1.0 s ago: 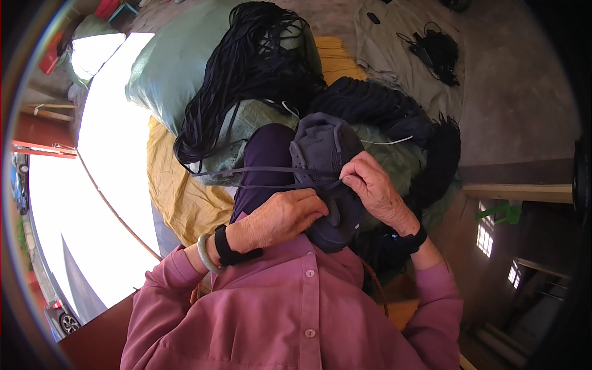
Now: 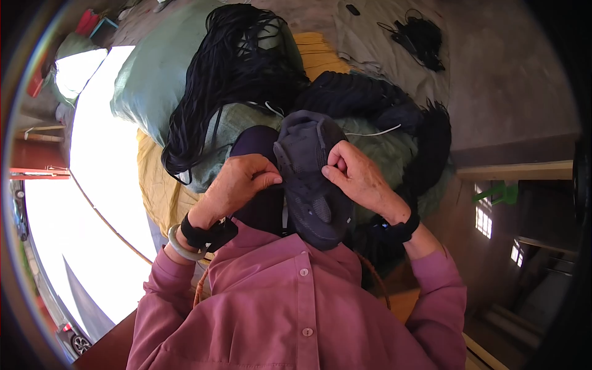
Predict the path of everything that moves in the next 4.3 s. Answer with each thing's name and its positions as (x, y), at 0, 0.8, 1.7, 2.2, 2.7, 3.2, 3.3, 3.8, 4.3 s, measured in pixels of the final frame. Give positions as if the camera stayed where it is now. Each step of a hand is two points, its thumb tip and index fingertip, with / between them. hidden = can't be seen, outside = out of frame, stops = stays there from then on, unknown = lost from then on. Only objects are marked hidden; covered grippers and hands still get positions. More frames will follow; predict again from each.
dark gray shoe upper: (313, 179) (316, 175) (320, 174) (323, 168) (321, 163) (300, 167) stops
dark gray shoelace: (289, 178) (283, 173) (273, 180) (259, 192) (260, 171) (259, 174) (261, 167) (280, 161) (286, 164)
left hand: (278, 179)/(274, 176) (267, 168)/(266, 159) (253, 194)/(255, 197) (250, 221)/(257, 221) (264, 236)/(269, 233) (225, 200)/(224, 203) (227, 195)/(223, 199) (245, 156)/(242, 155) (265, 165)/(262, 164)
right hand: (326, 171)/(337, 165) (336, 169)/(334, 164) (307, 163)/(305, 160) (267, 197)/(253, 191) (258, 226)/(230, 205) (328, 201)/(319, 182) (354, 222)/(351, 203) (452, 282)/(463, 274) (432, 309)/(447, 304)

